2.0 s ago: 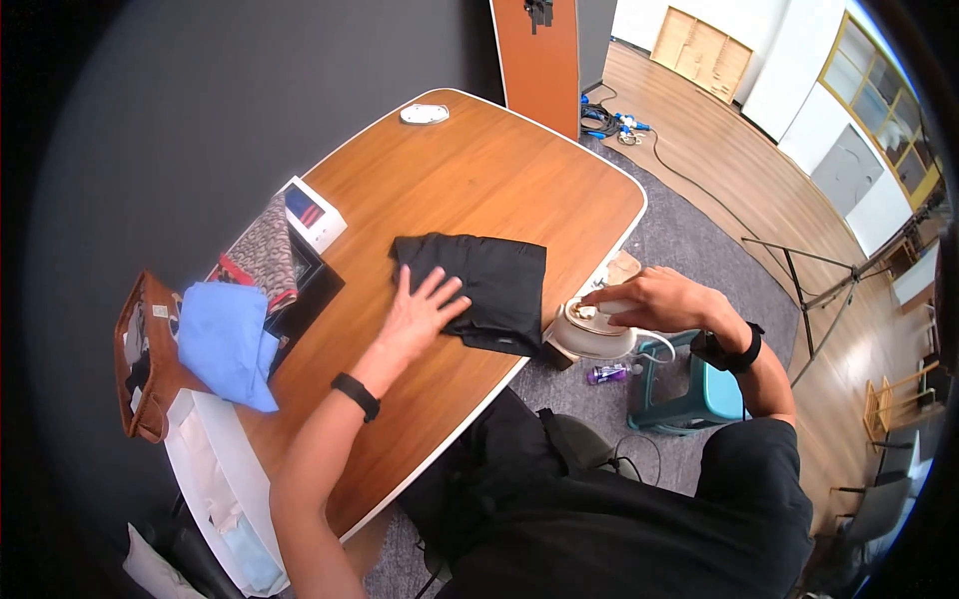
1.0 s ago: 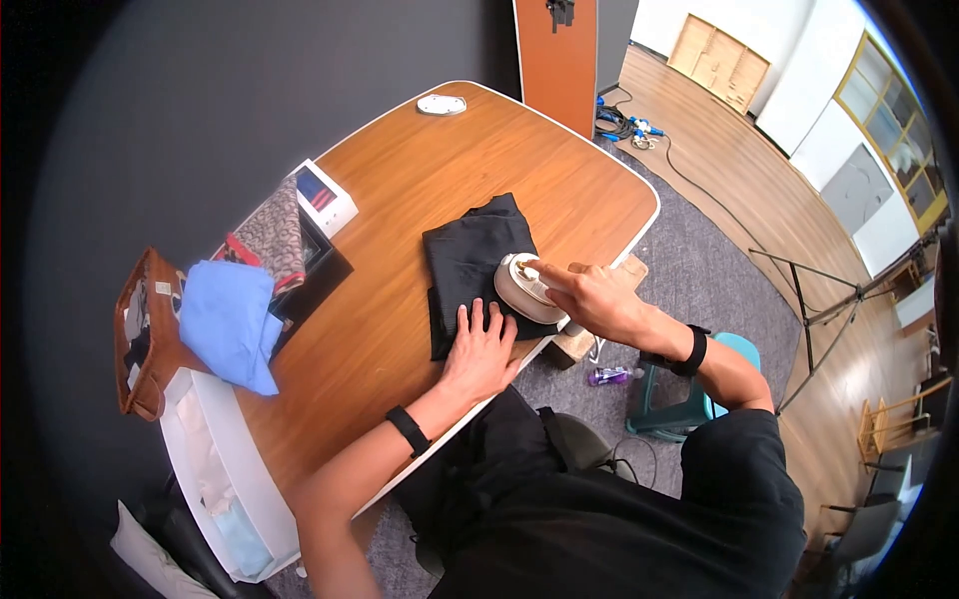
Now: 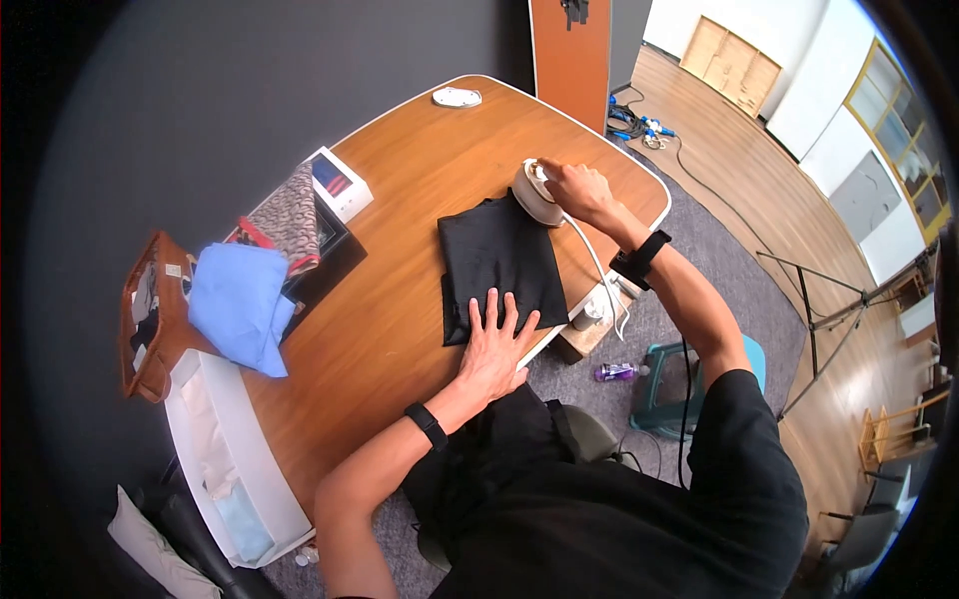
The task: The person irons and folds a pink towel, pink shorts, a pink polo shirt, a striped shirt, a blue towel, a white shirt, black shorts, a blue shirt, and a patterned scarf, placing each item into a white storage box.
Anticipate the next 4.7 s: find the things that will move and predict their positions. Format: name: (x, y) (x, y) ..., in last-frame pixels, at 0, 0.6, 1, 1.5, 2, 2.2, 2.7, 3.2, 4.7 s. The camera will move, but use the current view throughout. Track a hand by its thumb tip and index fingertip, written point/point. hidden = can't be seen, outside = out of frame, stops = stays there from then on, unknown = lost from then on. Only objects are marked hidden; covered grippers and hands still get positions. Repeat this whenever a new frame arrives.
black shorts: (501, 267) (501, 267) (501, 267) (501, 267) (457, 327) (376, 365) (172, 447) (213, 423) (224, 420)
small white iron: (538, 193) (518, 220) (556, 178) (586, 175) stops
right hand: (551, 182)/(539, 161) (533, 210)/(519, 189) (564, 162)/(553, 148) (601, 155)/(609, 126) (472, 311)/(459, 288) (409, 342)/(392, 316) (383, 381)/(370, 356) (390, 386)/(377, 360) (388, 389)/(385, 385)

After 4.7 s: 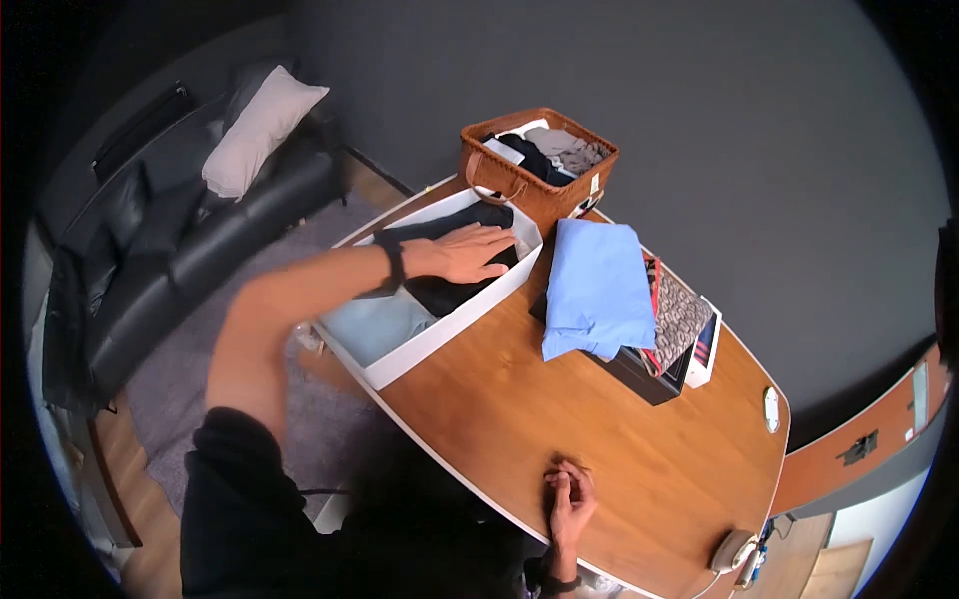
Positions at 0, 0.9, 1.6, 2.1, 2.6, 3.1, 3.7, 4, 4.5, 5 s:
blue shirt: (598, 289) (598, 289) (598, 289) (598, 289) (598, 289) (598, 289) (603, 289) (620, 304) (502, 424) (555, 463)
left hand: (503, 273)/(511, 238) (444, 254)/(449, 225) (484, 251)/(486, 219) (497, 256)/(503, 223) (439, 305)/(460, 262) (550, 308)/(569, 276) (600, 306)/(612, 292) (575, 286)/(574, 270) (438, 480)/(450, 442) (491, 494)/(522, 480)
right hand: (562, 473)/(561, 466) (563, 472)/(559, 466) (562, 472)/(558, 467) (563, 472)/(559, 467) (563, 471)/(558, 467) (563, 473)/(559, 466) (562, 475)/(560, 467) (563, 473)/(564, 462) (558, 449)/(606, 437) (600, 481)/(606, 475)

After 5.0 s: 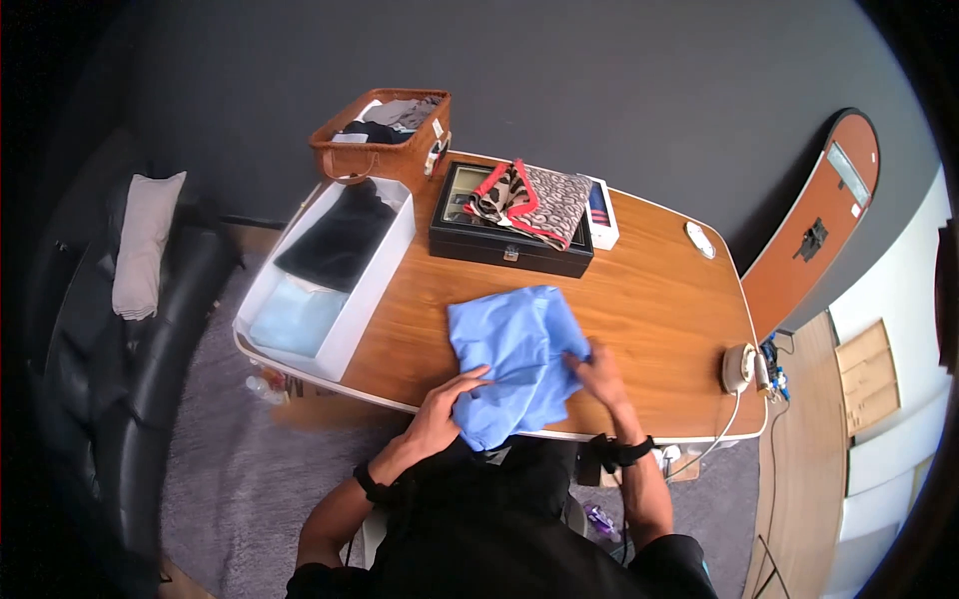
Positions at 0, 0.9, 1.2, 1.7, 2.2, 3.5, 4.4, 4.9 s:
blue shirt: (517, 361) (557, 345) (575, 343) (598, 351) (639, 366) (613, 363) (616, 351) (633, 347)
left hand: (475, 411)/(491, 382) (443, 336)/(438, 318) (517, 395)/(543, 357) (564, 403)/(590, 387) (588, 404)/(592, 390) (526, 294)/(520, 279) (546, 371)/(551, 324) (557, 411)/(583, 377)
right hand: (566, 358)/(571, 352) (656, 349)/(663, 329) (642, 383)/(638, 354) (642, 418)/(651, 385) (679, 385)/(687, 370) (675, 300)/(674, 294) (673, 296)/(686, 288) (653, 346)/(668, 327)

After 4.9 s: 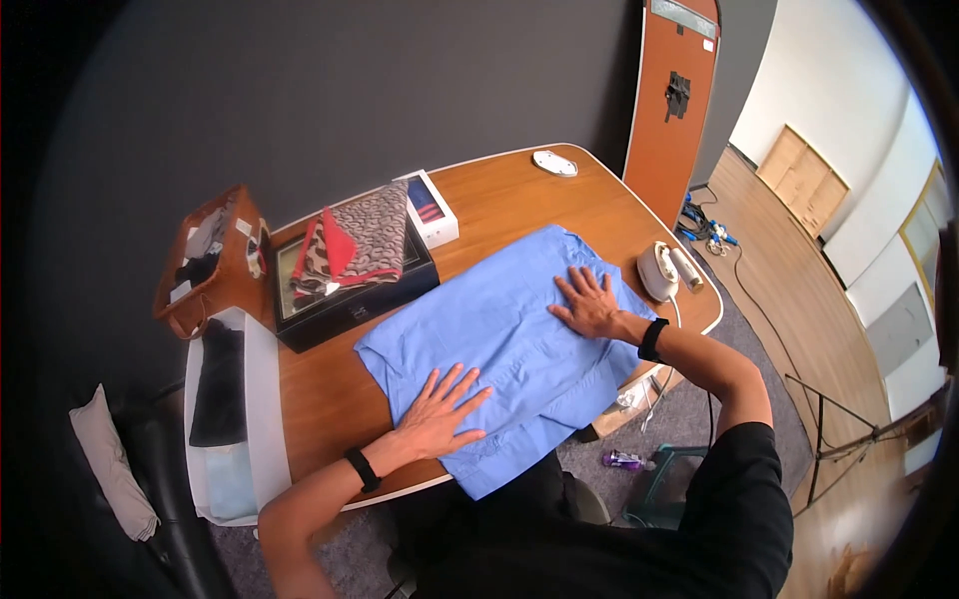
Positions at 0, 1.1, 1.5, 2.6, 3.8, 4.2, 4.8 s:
small white iron: (658, 271) (642, 269) (574, 331) (579, 311) (724, 300) (726, 305) (665, 298)
blue shirt: (502, 352) (502, 352) (502, 352) (502, 352) (595, 320) (607, 288) (591, 271)
left hand: (483, 436)/(489, 390) (481, 456)/(485, 402) (545, 449)/(567, 393) (538, 446)/(586, 396) (591, 414)/(632, 383) (560, 317)/(566, 313) (626, 375)/(628, 331)
right hand: (550, 309)/(558, 277) (654, 269)/(653, 247) (582, 337)/(586, 308) (589, 325)/(586, 286) (729, 309)/(739, 277) (732, 315)/(743, 285) (671, 305)/(677, 273)

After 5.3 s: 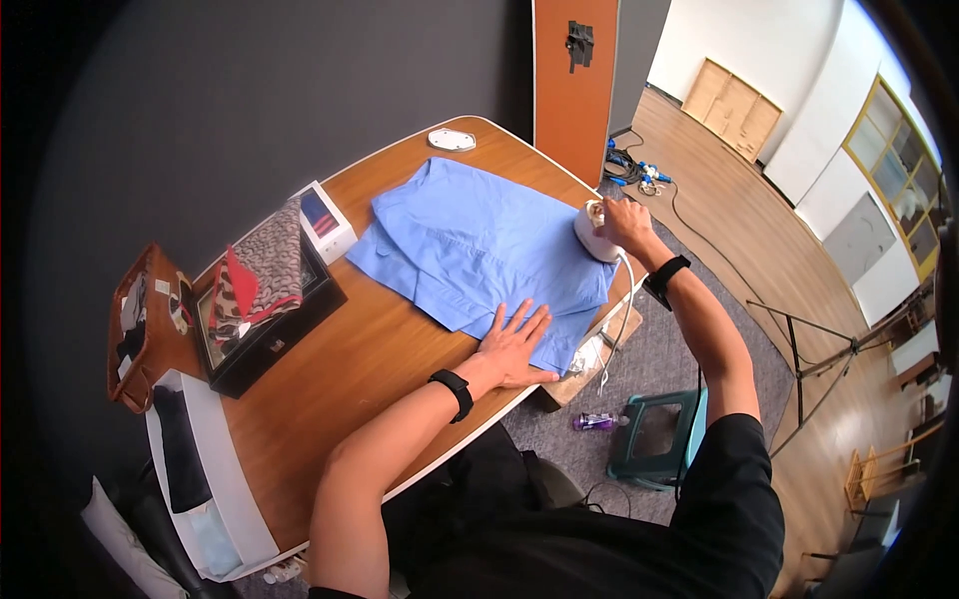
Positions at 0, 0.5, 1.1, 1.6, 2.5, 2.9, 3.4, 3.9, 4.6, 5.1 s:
small white iron: (596, 231) (593, 243) (618, 238) (549, 267) (589, 238) (603, 239) (596, 265) (527, 267) (600, 274) (534, 293)
blue shirt: (487, 258) (487, 258) (487, 258) (487, 258) (487, 258) (486, 288) (469, 304) (465, 301) (481, 301) (458, 308)
right hand: (596, 235)/(606, 209) (599, 250)/(607, 222) (619, 242)/(635, 224) (557, 279)/(560, 245) (589, 246)/(600, 219) (606, 248)/(609, 219) (601, 274)/(602, 237) (536, 275)/(533, 239) (612, 284)/(612, 246) (543, 300)/(547, 266)

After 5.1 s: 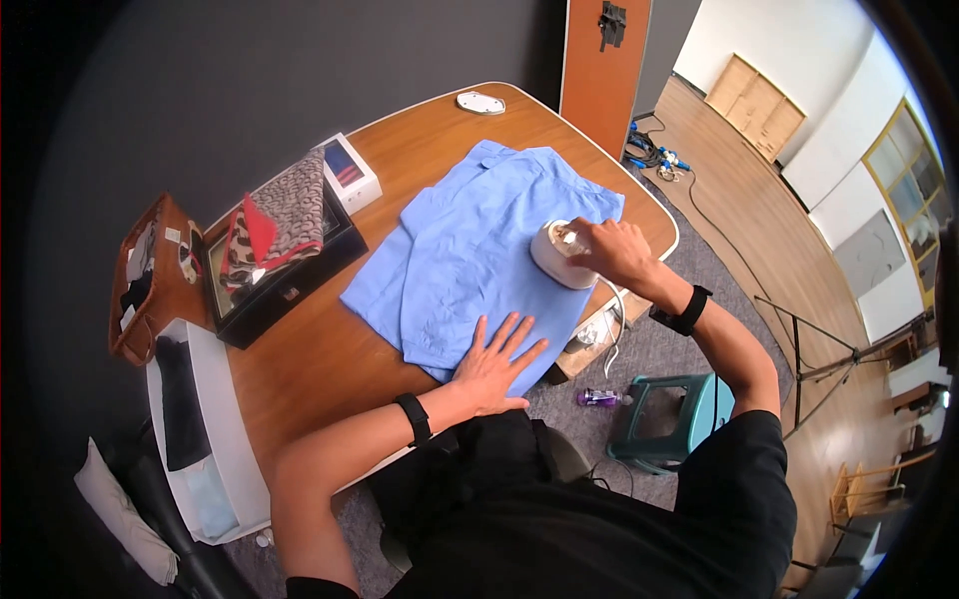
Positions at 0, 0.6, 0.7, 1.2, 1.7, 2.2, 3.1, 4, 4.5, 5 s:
small white iron: (562, 255) (626, 203) (635, 201) (582, 209) (624, 181) (507, 234) (548, 241) (540, 199) (554, 182) (585, 175)
left hand: (526, 402)/(545, 341) (491, 410)/(539, 349) (482, 407)/(535, 354) (487, 397)/(535, 353) (488, 396)/(534, 353) (495, 397)/(538, 351) unknown
right hand: (571, 262)/(576, 229) (626, 206)/(636, 185) (632, 204)/(641, 183) (586, 214)/(593, 188) (621, 187)/(626, 165) (515, 243)/(514, 207) (555, 247)/(553, 213) (544, 202)/(549, 175) (556, 179)/(565, 161) (584, 173)/(596, 154)

